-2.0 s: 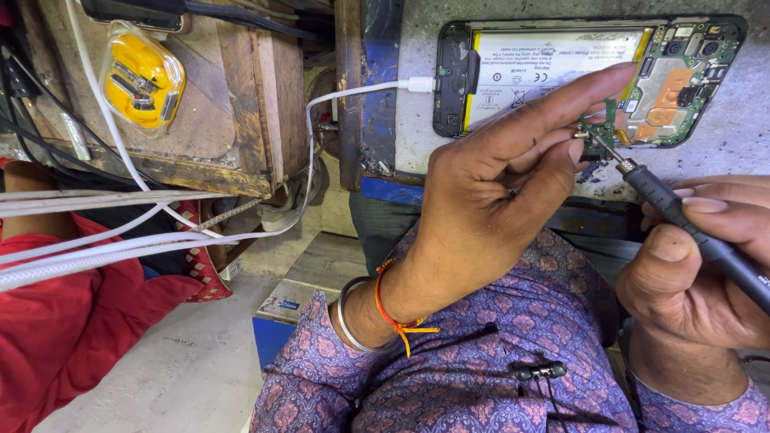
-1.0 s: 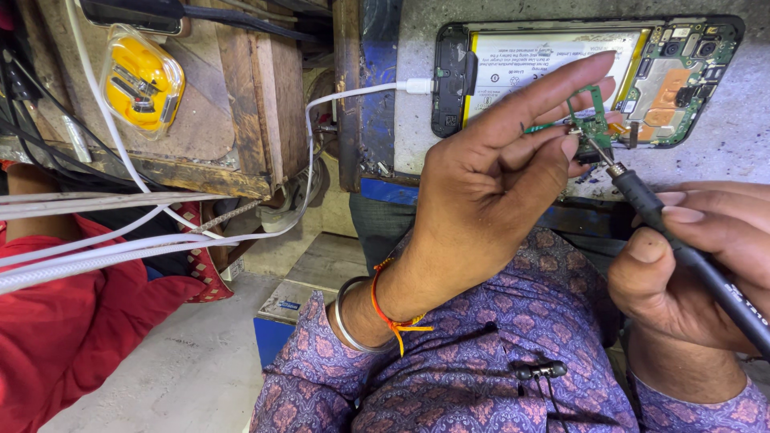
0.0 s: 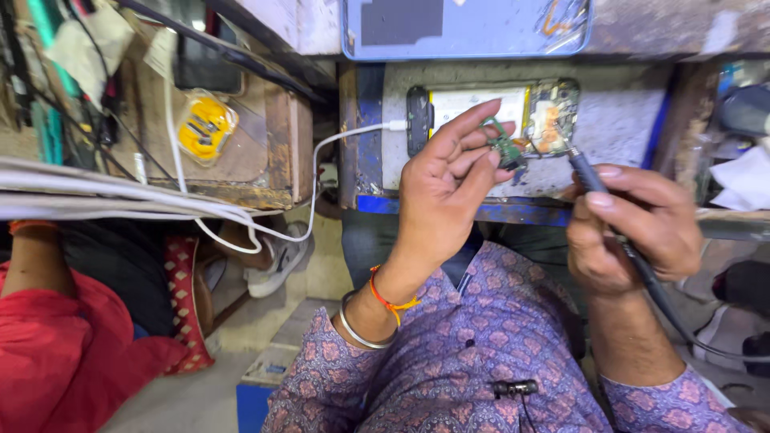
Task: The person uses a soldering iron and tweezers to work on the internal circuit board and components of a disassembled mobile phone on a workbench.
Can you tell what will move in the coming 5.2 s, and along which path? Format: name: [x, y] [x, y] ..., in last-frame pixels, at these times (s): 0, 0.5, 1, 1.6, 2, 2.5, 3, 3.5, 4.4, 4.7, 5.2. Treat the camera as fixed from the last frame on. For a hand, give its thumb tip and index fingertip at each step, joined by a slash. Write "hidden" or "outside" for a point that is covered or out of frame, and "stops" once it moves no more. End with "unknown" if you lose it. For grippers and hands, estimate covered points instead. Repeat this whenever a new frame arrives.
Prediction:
small green circuit board: [504, 146] [510, 132] [517, 133] [502, 123] [502, 135] [500, 130] [506, 137] [501, 134] [506, 138] [507, 139] [513, 145]
left hand: [496, 157]/[494, 108] [503, 144]/[502, 89] [505, 143]/[505, 89] [483, 114]/[492, 87] [485, 115]/[500, 100] [493, 125]/[500, 68] [495, 128]/[506, 78] [496, 130]/[510, 80] [498, 127]/[513, 82] [497, 129]/[510, 86] [505, 135]/[519, 90]

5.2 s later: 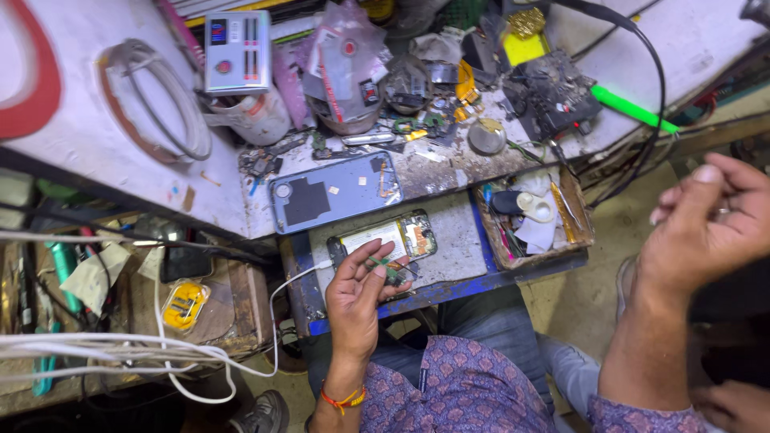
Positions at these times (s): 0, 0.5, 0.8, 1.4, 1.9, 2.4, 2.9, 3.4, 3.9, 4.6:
long metal tweezers: hidden hidden hidden hidden hidden hidden hidden [560, 239] [444, 279] [434, 266]
left hand: [380, 268]/[381, 242] [384, 270]/[382, 242] [385, 269]/[385, 243] [384, 272]/[384, 246] [384, 273]/[384, 248] [385, 273]/[374, 244] [387, 273]/[379, 241] [382, 278]/[372, 240] [388, 275]/[379, 237] [396, 279]/[390, 244]
right hand: [713, 173]/[716, 170] [652, 163]/[671, 156] [651, 163]/[685, 152] [693, 134]/[701, 125] [689, 124]/[684, 123] [559, 255]/[560, 253] [527, 248]/[531, 238] [575, 233]/[558, 233] [429, 273]/[439, 266] [418, 270]/[428, 260]

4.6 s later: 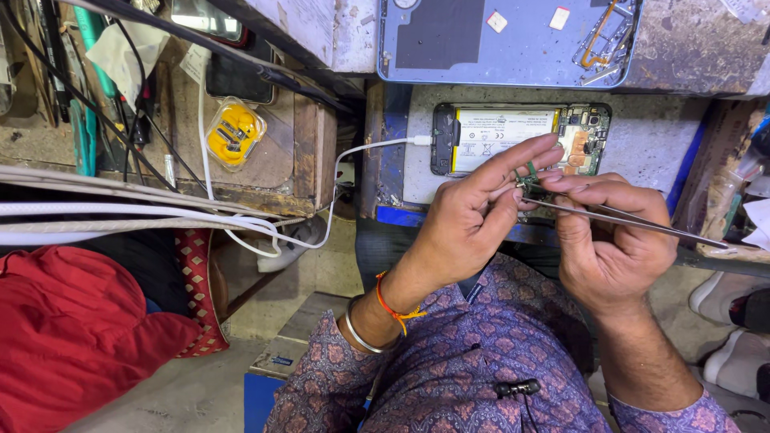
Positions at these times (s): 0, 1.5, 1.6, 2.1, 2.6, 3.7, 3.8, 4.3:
small green circuit board: [531, 182] [526, 182] [525, 180] [523, 181] [513, 182] [527, 223] [523, 211] [534, 195]
long metal tweezers: [626, 221] [630, 229] [615, 233] [612, 237] [681, 224] outside stops
opened phone with exposed battery: [520, 140] [520, 140] [520, 140] [520, 140] [520, 140] [520, 140] [520, 140] [514, 124]
left hand: [518, 195]/[539, 143] [514, 189]/[532, 138] [512, 186]/[531, 136] [513, 187]/[531, 140] [504, 184]/[512, 140] [510, 223]/[507, 211] [513, 213]/[510, 201] [526, 203]/[519, 194]
right hand: [562, 199]/[589, 191] [569, 200]/[600, 195] [560, 204]/[589, 201] [553, 203]/[580, 203] [625, 200]/[665, 205] [547, 221]/[566, 180] [534, 202]/[548, 138] [538, 160]/[558, 117]

